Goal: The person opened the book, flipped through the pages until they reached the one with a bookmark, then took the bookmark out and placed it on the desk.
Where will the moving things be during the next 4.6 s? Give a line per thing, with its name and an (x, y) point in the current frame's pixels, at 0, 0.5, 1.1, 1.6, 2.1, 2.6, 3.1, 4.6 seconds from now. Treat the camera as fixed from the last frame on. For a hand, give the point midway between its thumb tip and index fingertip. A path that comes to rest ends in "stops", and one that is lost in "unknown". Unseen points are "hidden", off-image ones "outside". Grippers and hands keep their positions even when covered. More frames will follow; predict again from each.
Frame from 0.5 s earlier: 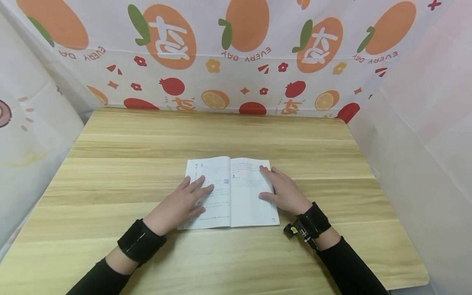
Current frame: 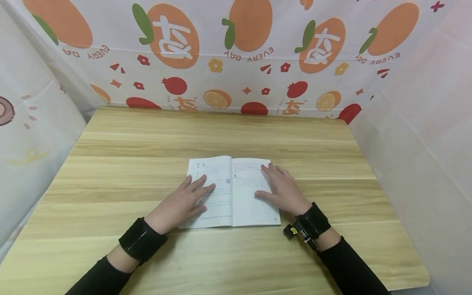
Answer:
orange and yellow bookmark: hidden hidden hidden (247, 175) (247, 175) (247, 175) (247, 175) (309, 186)
right hand: (246, 180) (244, 177) (245, 174) (226, 186) (214, 197) (213, 192) (223, 191) (291, 188)

